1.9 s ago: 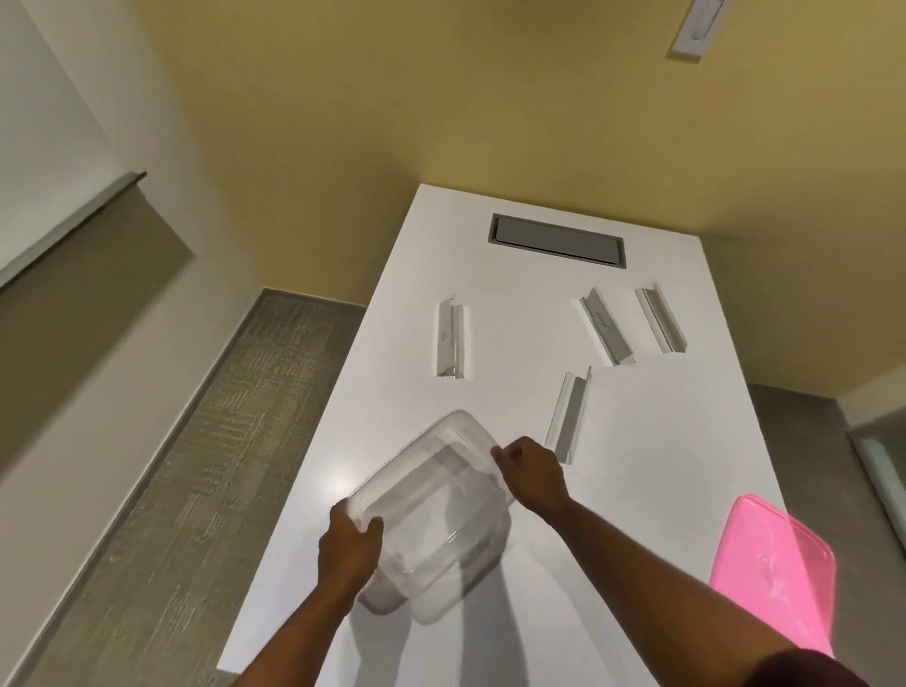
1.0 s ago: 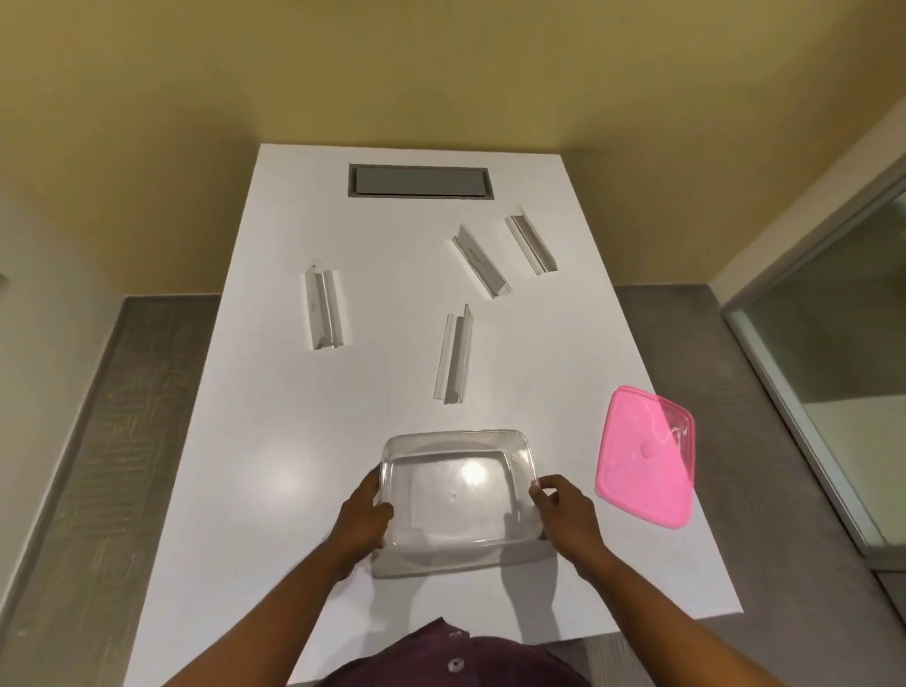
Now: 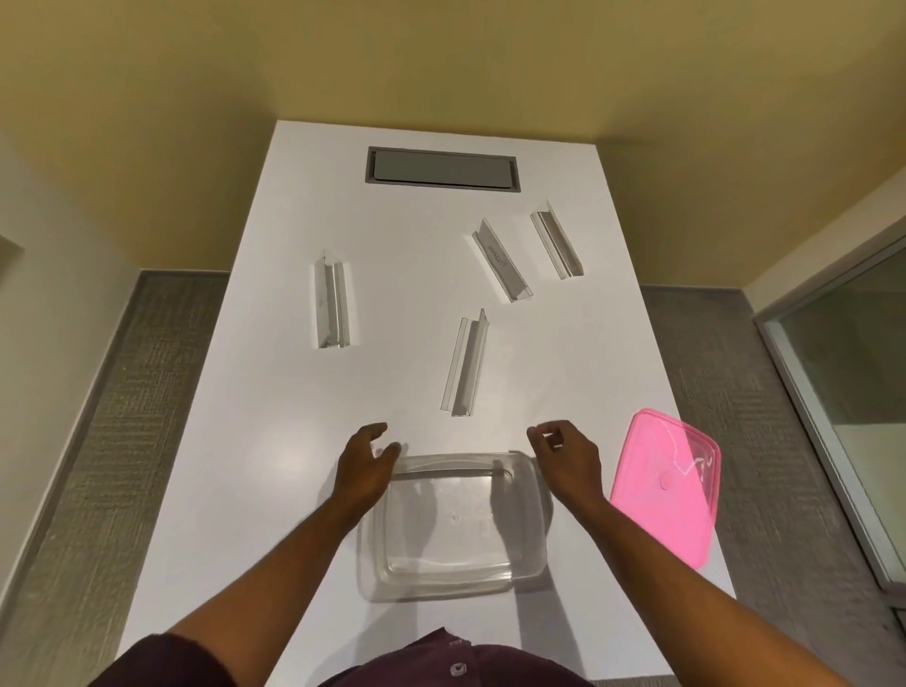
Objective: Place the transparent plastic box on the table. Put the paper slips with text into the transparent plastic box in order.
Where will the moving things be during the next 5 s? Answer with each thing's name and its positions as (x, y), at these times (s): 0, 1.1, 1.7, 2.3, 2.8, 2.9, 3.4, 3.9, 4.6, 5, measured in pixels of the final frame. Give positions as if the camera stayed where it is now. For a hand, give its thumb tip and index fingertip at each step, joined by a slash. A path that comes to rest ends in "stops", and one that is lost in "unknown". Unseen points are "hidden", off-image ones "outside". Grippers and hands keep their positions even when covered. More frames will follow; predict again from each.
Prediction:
slip labeled BATMAN: (464, 364) (471, 355) (469, 438) (446, 527) (447, 546) (448, 547) (448, 549) (446, 554) stops
left hand: (397, 446)/(385, 428) (462, 375)/(464, 386) (410, 399)/(383, 366) (406, 526)/(413, 504) (389, 538)/(409, 530) (389, 540)/(407, 533) (394, 546)/(409, 536) (413, 534)/(415, 535) (339, 428)/(332, 411) (331, 420)/(307, 395)
right hand: (532, 430)/(537, 434) (473, 367)/(477, 379) (493, 464)/(486, 442) (489, 530)/(477, 499) (492, 541)/(473, 519) (490, 542)/(473, 519) (488, 549)/(473, 526) (471, 541)/(471, 512) (423, 378)/(424, 386) (345, 341)/(359, 341)

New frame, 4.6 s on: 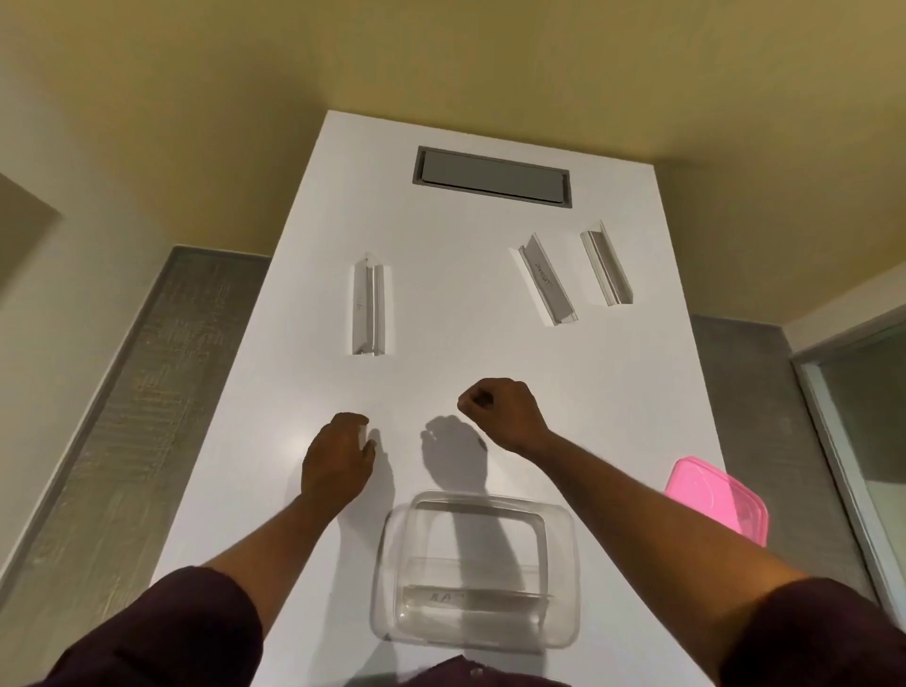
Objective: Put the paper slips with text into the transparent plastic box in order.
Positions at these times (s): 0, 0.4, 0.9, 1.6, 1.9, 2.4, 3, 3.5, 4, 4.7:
slip labeled DOG: (369, 306) (369, 306) (366, 302) (388, 330) (434, 371) (488, 485) (489, 540) (479, 539) stops
left hand: (369, 445)/(363, 425) (361, 435)/(337, 404) (359, 440)/(337, 406) (364, 450)/(335, 402) (357, 393)/(335, 376) (452, 480)/(451, 453) (442, 537)/(457, 519) (422, 534)/(443, 521) (410, 532)/(438, 511) (435, 515)/(442, 516)
right hand: (465, 405)/(465, 413) (383, 353)/(396, 353) (349, 334)/(384, 333) (419, 356)/(431, 361) (478, 400)/(485, 400) (558, 495)/(543, 477) (557, 555)/(548, 547) (563, 550)/(543, 551) (556, 545)/(532, 538) (515, 530)/(522, 523)

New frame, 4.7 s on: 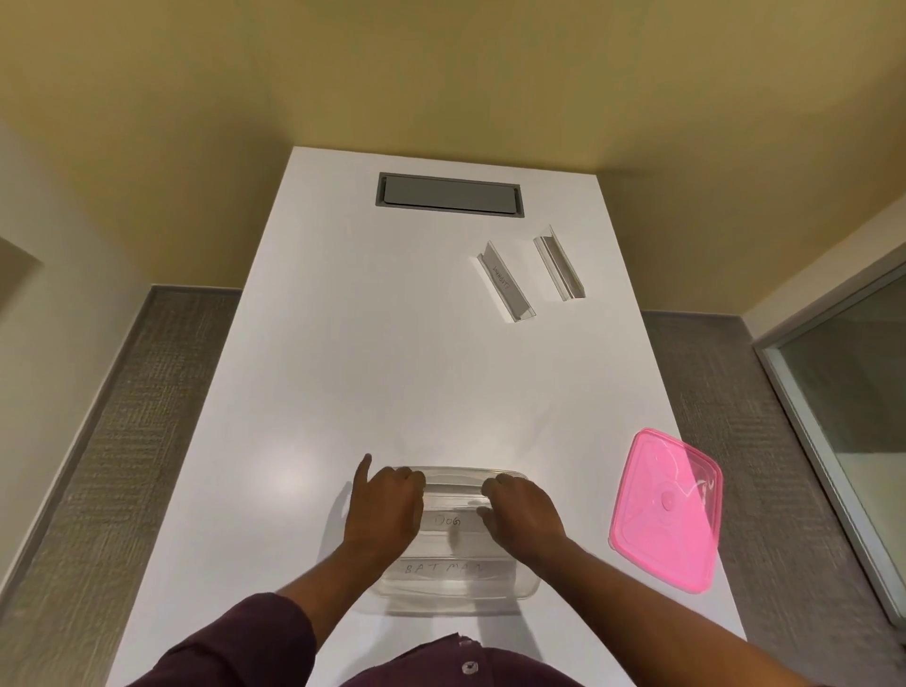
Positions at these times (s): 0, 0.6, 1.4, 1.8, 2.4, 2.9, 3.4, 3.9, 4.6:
slip labeled ELEPHANT: (504, 282) (504, 282) (501, 277) (500, 300) (465, 374) (467, 440) (466, 520) (455, 560) (452, 568)
left hand: (408, 496)/(415, 497) (394, 414)/(392, 403) (415, 402)/(404, 367) (444, 383)/(424, 362) (463, 411)/(456, 395) (425, 468)/(444, 441) (413, 518)/(436, 492) (409, 548)/(422, 526) (406, 553)/(420, 536)
right hand: (485, 504)/(491, 498) (509, 385)/(514, 394) (525, 303)/(523, 308) (511, 340)/(510, 342) (475, 432)/(467, 431) (506, 436)/(521, 424) (510, 514)/(505, 487) (514, 557)/(505, 541) (527, 560)/(514, 562)

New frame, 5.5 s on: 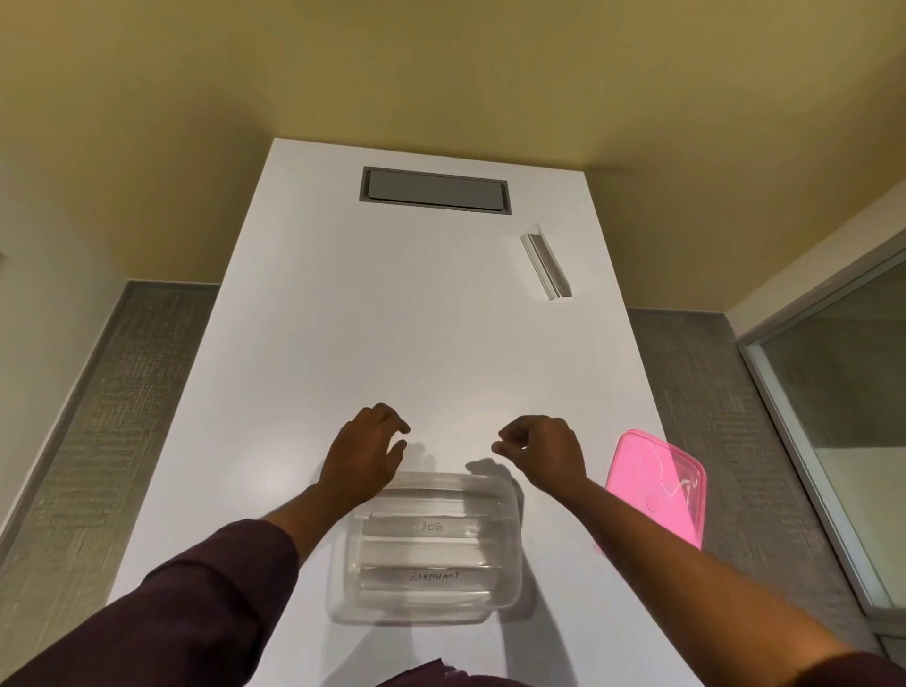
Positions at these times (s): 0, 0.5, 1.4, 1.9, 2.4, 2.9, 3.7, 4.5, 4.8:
slip labeled SUPERMAN: (545, 263) (545, 263) (540, 265) (511, 298) (462, 342) (433, 447) (440, 507) (434, 524) (432, 525)
left hand: (401, 442)/(404, 431) (410, 385)/(396, 350) (408, 371)/(394, 338) (471, 343)/(456, 317) (458, 357)/(448, 329) (411, 435)/(436, 412) (407, 509)/(404, 479) (363, 513)/(386, 508) (364, 525)/(390, 504)
right hand: (495, 448)/(503, 442) (530, 314)/(536, 307) (545, 293)/(546, 275) (517, 332)/(523, 314) (478, 390)/(492, 358) (476, 434)/(452, 392) (484, 506)/(476, 478) (498, 523)/(480, 523) (497, 525)/(480, 522)

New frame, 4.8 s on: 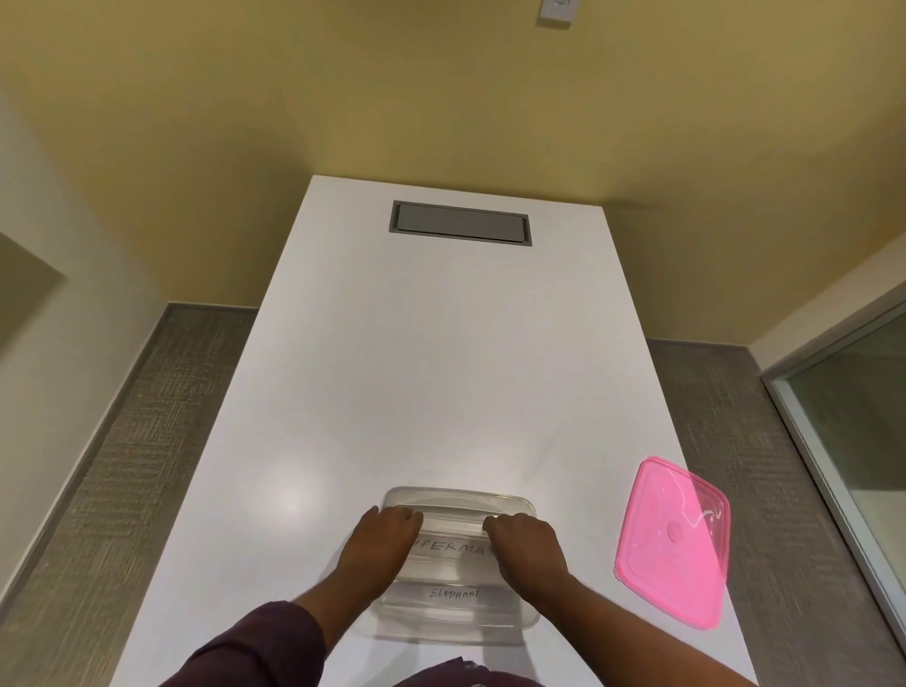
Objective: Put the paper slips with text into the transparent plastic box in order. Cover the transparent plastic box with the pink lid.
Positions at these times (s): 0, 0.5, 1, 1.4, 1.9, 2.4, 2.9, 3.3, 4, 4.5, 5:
pink plastic lid: (674, 538) (674, 538) (674, 538) (674, 538) (669, 536) (666, 538) (632, 453) (525, 456) (463, 503) (464, 548) (457, 556)
left hand: (387, 539)/(412, 520) (382, 540)/(411, 511) (440, 518)/(443, 507) (566, 500)/(573, 496) (640, 550)/(629, 532) (658, 558)/(634, 527) (604, 467)/(598, 463) (484, 420)/(492, 430) (395, 491)/(400, 476) (388, 532)/(375, 495) (384, 545)/(373, 510)
right hand: (517, 546)/(500, 543) (518, 541)/(498, 533) (501, 505)/(506, 503) (621, 508)/(617, 523) (709, 575)/(730, 580) (716, 592)/(718, 584) (691, 502)/(702, 497) (605, 509)/(598, 492) (539, 516)/(552, 495) (531, 551)/(547, 531) (525, 559)/(540, 536)

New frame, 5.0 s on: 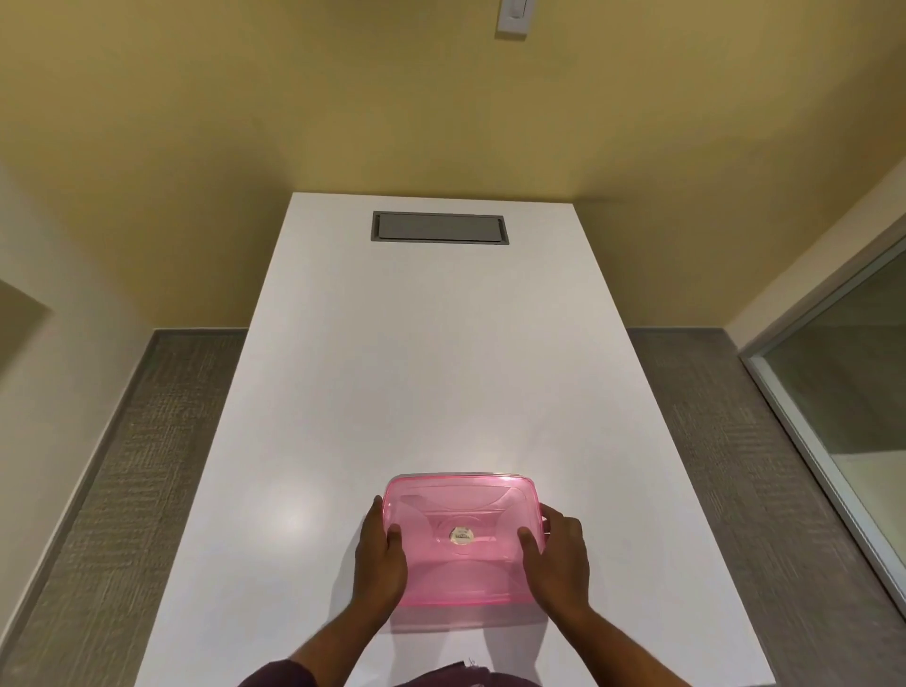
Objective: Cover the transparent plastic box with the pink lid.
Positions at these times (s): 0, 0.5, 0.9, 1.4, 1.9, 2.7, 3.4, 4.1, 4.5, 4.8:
left hand: (391, 529)/(378, 498) (388, 523)/(387, 499) (388, 516)/(384, 505) (389, 512)/(388, 513) (392, 506)/(390, 507) (408, 500)/(390, 473) (395, 471)/(399, 489) (395, 467)/(395, 490) (397, 466)/(401, 483) (390, 505)/(392, 513)
right hand: (525, 531)/(538, 508) (522, 527)/(536, 505) (520, 524)/(534, 505) (538, 501)/(538, 517) (541, 505)/(541, 521) (542, 501)/(537, 510) (523, 455)/(524, 477) (523, 458)/(521, 470) (536, 454)/(530, 474) (537, 495)/(532, 513)

